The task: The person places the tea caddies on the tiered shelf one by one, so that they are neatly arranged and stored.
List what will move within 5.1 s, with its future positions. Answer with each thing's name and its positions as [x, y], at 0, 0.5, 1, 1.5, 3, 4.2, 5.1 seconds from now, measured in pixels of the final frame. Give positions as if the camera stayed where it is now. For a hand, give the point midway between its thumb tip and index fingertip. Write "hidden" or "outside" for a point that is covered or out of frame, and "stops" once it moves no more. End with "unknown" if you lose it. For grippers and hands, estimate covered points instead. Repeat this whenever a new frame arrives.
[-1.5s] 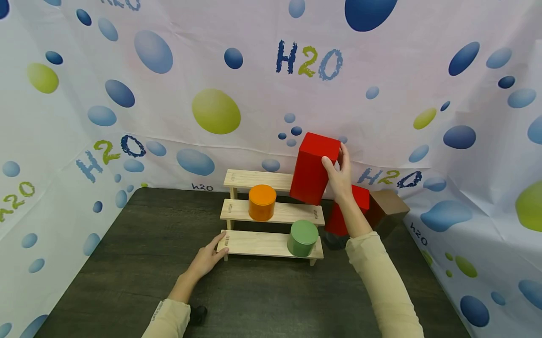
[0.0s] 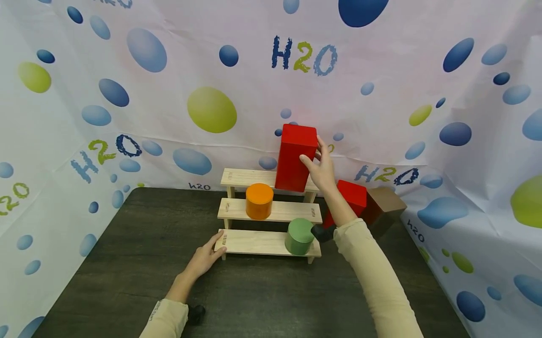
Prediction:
tall red rectangular tea tin: [296, 158] [282, 156] [267, 154] [253, 152] [238, 153] stops
right hand: [308, 145] [293, 142] [278, 139] [263, 138] [247, 141] [284, 164] [316, 179]

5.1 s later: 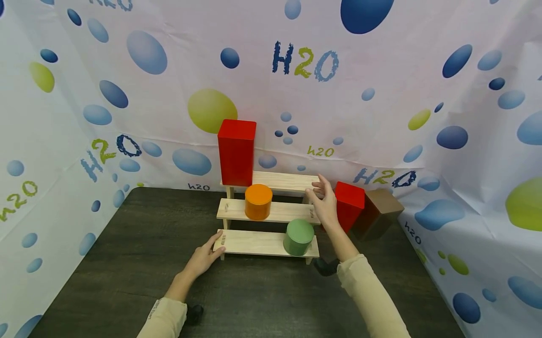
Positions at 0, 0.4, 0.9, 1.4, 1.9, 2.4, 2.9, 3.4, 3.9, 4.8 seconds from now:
right hand: [312, 182] [320, 187] [328, 194] [339, 201] [350, 204] [351, 205] [352, 200] [353, 203] [354, 207] [357, 206]

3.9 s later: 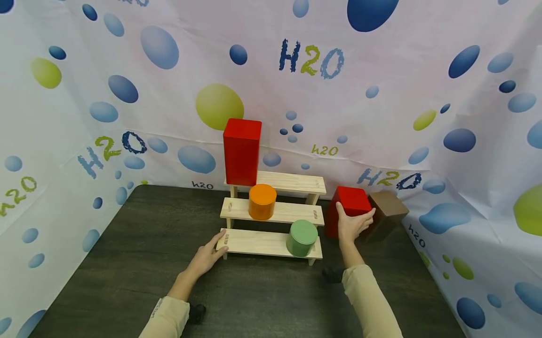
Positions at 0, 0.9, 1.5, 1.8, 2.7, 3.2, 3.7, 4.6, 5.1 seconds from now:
tall red rectangular tea tin: [348, 210] [348, 211] [351, 206] [354, 201] [364, 186] [364, 176] [348, 172] [318, 167] [305, 164]
right hand: [358, 205] [360, 204] [364, 199] [369, 194] [384, 175] [386, 165] [371, 161] [339, 154] [325, 149]

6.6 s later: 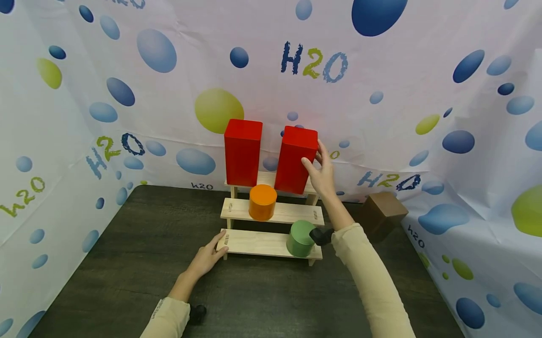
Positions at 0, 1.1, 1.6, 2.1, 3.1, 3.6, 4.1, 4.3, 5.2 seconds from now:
tall red rectangular tea tin: [296, 160] [285, 157] [280, 156] stops
right hand: [310, 148] [297, 146] [293, 145] [293, 144] [295, 149] [311, 157] [325, 170] [329, 174] [359, 197]

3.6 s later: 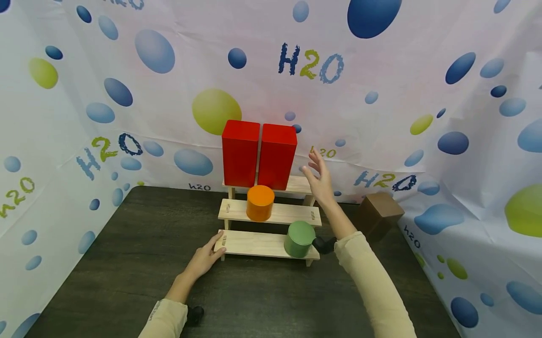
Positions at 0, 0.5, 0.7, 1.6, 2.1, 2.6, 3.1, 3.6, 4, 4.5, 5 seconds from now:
right hand: [308, 158] [322, 171] [326, 174] [356, 197] [378, 209] [389, 216] [391, 216] [391, 213] [390, 211] [391, 211] [388, 204]

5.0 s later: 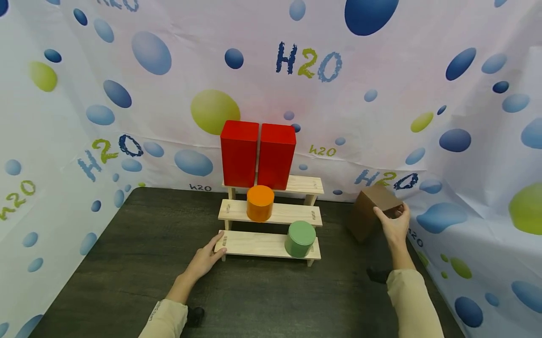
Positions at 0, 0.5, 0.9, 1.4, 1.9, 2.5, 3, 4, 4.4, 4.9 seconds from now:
tall gold rectangular tea tin: [373, 212] [365, 191] [357, 180] [352, 176] [342, 174] [322, 171] [320, 168] [313, 165] stops
right hand: [389, 203] [383, 184] [380, 172] [374, 163] [363, 159] [342, 154] [340, 151] [333, 149] [329, 152] [328, 150]

